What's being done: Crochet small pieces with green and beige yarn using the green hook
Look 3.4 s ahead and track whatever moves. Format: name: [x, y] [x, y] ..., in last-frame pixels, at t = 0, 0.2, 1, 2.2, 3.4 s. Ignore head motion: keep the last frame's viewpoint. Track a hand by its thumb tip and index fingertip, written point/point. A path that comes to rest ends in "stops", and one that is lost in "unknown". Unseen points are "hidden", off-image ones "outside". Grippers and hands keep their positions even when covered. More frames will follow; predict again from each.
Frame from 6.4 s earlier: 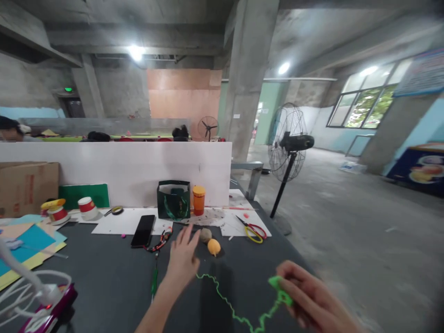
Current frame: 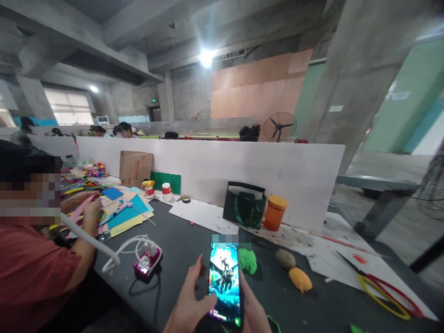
smartphone with beaded strap: [225, 282] [223, 290] [223, 291] [212, 267] hidden
left hand: [210, 298]/[204, 257] [217, 283]/[217, 259] [200, 277]/[213, 278] [190, 259]/[205, 258] unknown
right hand: [233, 267]/[217, 274] [230, 272]/[217, 281] [227, 289]/[231, 274] unknown

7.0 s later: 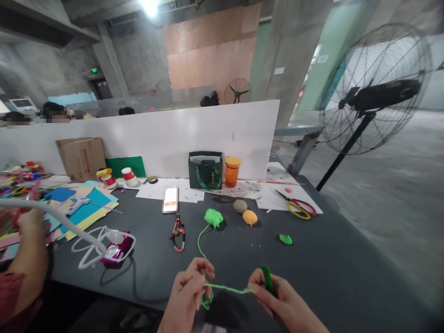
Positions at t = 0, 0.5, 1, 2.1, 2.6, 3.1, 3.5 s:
green crochet hook: [268, 280] [238, 288] [254, 285] hidden hidden [255, 258] [239, 201]
left hand: [206, 273]/[202, 305] [219, 274]/[221, 302] [229, 299]/[228, 300] unknown
right hand: [249, 275]/[255, 292] [221, 292]/[226, 310] [226, 281]/[222, 289] unknown

